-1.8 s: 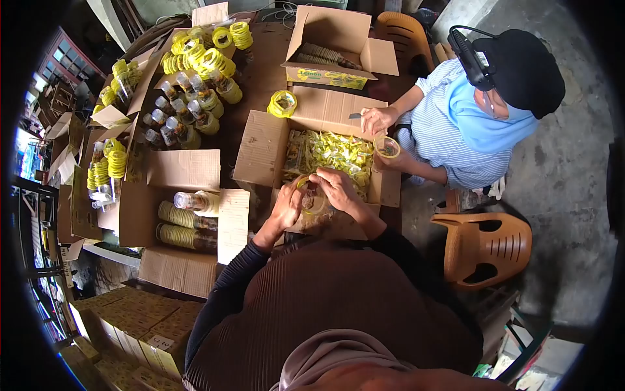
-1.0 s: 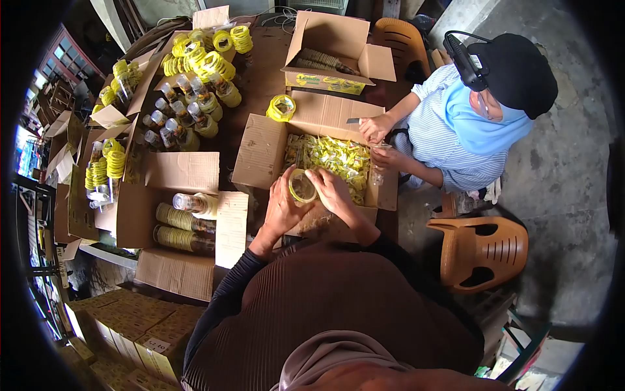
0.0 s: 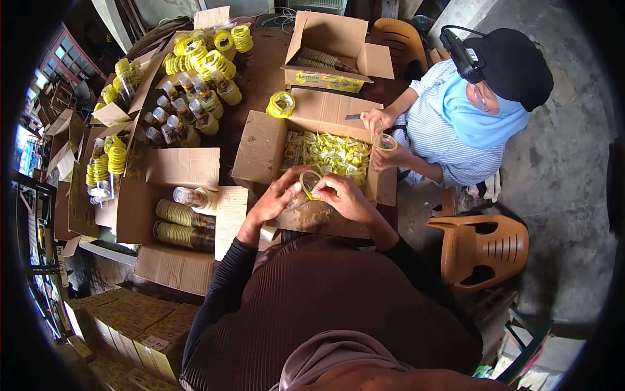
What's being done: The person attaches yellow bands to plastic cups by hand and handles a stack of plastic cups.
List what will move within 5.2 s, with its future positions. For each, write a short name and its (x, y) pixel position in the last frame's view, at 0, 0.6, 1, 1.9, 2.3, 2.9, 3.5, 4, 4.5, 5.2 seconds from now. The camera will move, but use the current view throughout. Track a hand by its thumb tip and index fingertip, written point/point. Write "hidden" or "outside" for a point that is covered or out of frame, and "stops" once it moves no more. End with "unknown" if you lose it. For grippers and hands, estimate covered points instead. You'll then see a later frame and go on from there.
clear plastic cup with yellow rim: (308, 187) (304, 191) (308, 214) (331, 202) (334, 210) (343, 214) (329, 215) (321, 208) (321, 208) (330, 211)
left hand: (302, 183)/(308, 167) (300, 182)/(302, 181) (310, 187)/(315, 184) (336, 219)/(329, 193) (339, 211)/(331, 189) (338, 205)/(331, 208) (325, 207)/(317, 213) (335, 221)/(317, 196) (334, 220)/(321, 199) (334, 224)/(329, 201)
right hand: (316, 192)/(318, 188) (308, 196)/(308, 192) (310, 197)/(311, 194) (331, 194)/(326, 184) (341, 196)/(342, 194) (336, 196)/(338, 193) (322, 192)/(323, 193) (332, 187)/(329, 190) (352, 199)/(351, 188) (336, 197)/(339, 189)

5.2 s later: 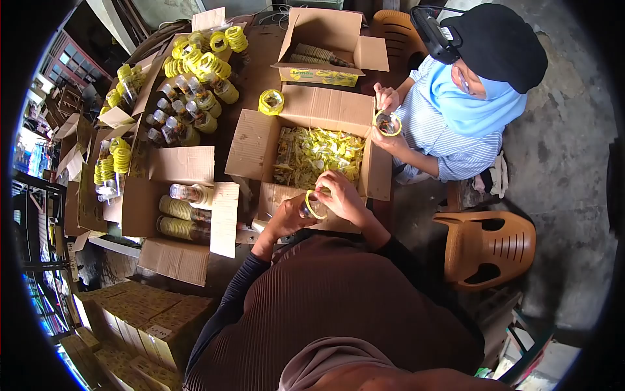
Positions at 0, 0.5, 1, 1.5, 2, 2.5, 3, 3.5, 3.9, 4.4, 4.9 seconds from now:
clear plastic cup with yellow rim: (313, 205) (310, 204) (306, 201) (292, 184) (295, 191) (330, 206) (436, 278) (425, 307) (411, 328) (411, 316) (403, 318)
left hand: (318, 219)/(313, 196) (305, 218)/(309, 194) (302, 215)/(301, 186) (299, 196)/(288, 165) (300, 197)/(293, 174) (335, 216)/(336, 191) (377, 257)/(389, 236) (391, 296)/(400, 283) (378, 302)/(386, 289) (369, 304)/(374, 290) (359, 305)/(362, 291)
right hand: (318, 192)/(321, 184) (313, 195)/(317, 189) (349, 161)/(349, 162) (333, 175)/(329, 167) (314, 183)/(315, 179) (331, 210)/(338, 185) (427, 285)/(437, 285) (421, 315)/(430, 314) (416, 328)/(418, 328) (417, 318)/(419, 318) (407, 318)/(409, 319)

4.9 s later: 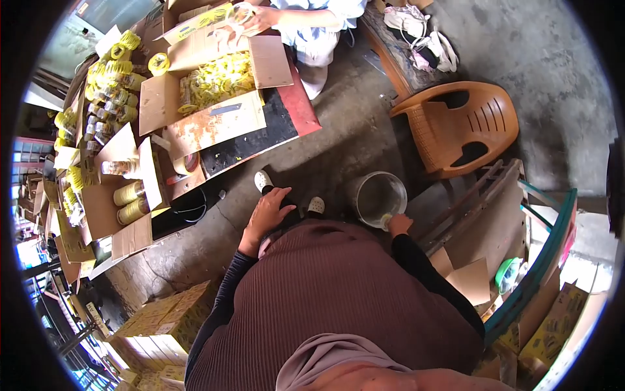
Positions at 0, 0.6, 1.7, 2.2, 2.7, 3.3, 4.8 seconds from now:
clear plastic cup with yellow rim: (388, 221) (303, 139) (199, 97) (194, 104) (193, 94) (179, 87) (180, 104)
left hand: (293, 204)/(289, 185) (289, 169)/(275, 146) (203, 106)/(186, 86) (189, 97)/(191, 93) (184, 90)/(183, 91) (169, 81)/(163, 76) (183, 105)/(182, 91)
right hand: (392, 219)/(396, 220) (313, 151)/(316, 138) (202, 86)/(206, 79) (188, 86)/(185, 83) (192, 80)/(193, 78) (189, 70)/(191, 73) (189, 80)/(189, 84)

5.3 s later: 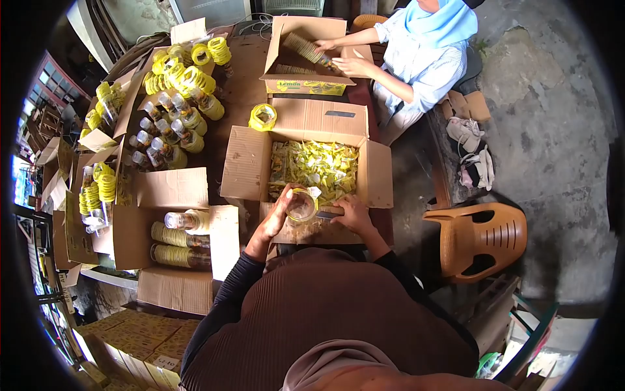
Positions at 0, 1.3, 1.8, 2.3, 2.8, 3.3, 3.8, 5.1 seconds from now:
left hand: (288, 194)/(304, 188) (310, 212)/(300, 195) (306, 213)/(295, 198) (307, 215)/(297, 200) (302, 211)/(288, 196) (298, 218)/(295, 192) (303, 226)/(305, 202) (296, 219)/(300, 189)
right hand: (333, 217)/(336, 201) (317, 203)/(317, 198) (315, 203)/(316, 198) (318, 207)/(318, 201) (326, 201)/(327, 198) (321, 191)/(315, 187) (327, 181)/(326, 180) (324, 203)/(327, 203)

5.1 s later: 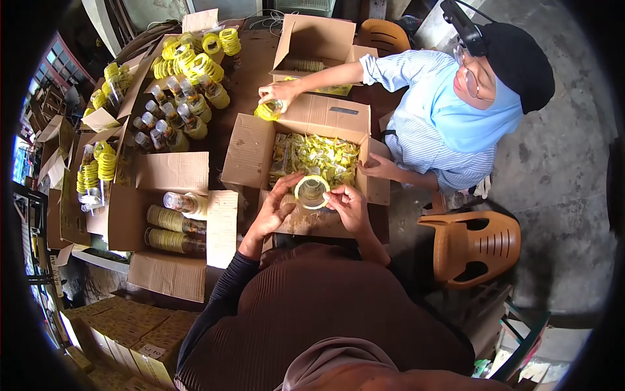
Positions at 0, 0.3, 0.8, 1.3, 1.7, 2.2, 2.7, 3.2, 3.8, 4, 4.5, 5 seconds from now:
clear plastic cup with yellow rim: (311, 193) (315, 198) (317, 201) (303, 199) (302, 201) (307, 203) (298, 185) (293, 197) (283, 209) (276, 215) (290, 224) (292, 221)
small flat metal blade: (324, 207) (324, 207) (324, 207) (324, 207) (324, 207) (324, 207) (324, 207) (319, 200) (311, 196) (307, 194) (300, 209) (302, 211)
left hand: (296, 205)/(303, 176) (304, 200)/(306, 189) (308, 203)/(308, 192) (308, 212)/(296, 187) (308, 202)/(299, 185) (312, 188)/(295, 175) (313, 193)/(292, 180) (309, 202)/(278, 183) (298, 211)/(269, 196) (300, 210)/(269, 204) (294, 214)/(281, 211) (297, 218)/(291, 216)
right hand: (325, 192)/(328, 192) (327, 200)/(330, 200) (330, 203)/(332, 203) (328, 196)/(322, 200) (327, 194)/(324, 188) (324, 185)/(328, 181) (323, 192)/(327, 184) (323, 204)/(326, 196) (333, 193)/(333, 191) (317, 199)/(315, 194) (308, 215)/(305, 209) (310, 217)/(310, 213)

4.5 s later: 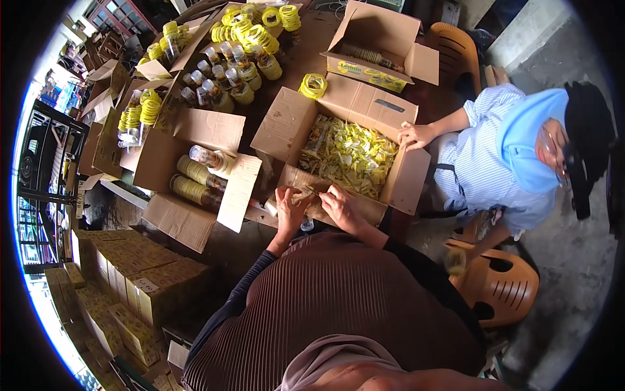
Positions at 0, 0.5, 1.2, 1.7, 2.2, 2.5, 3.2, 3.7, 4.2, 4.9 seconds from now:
left hand: (311, 195)/(298, 190) (312, 200)/(307, 197) (309, 201)/(306, 197) (313, 206)/(310, 200) (309, 206)/(308, 202) (307, 206)/(304, 199) (301, 205)/(301, 199) (298, 201)/(297, 199) (297, 202)/(295, 200) (295, 207)/(294, 203)
right hand: (322, 201)/(321, 193) (325, 203)/(326, 199) (323, 202)/(326, 200) (331, 199)/(332, 196) (328, 204)/(329, 201) (328, 206)/(331, 201) (326, 208)/(329, 204) (325, 206)/(328, 202) stops

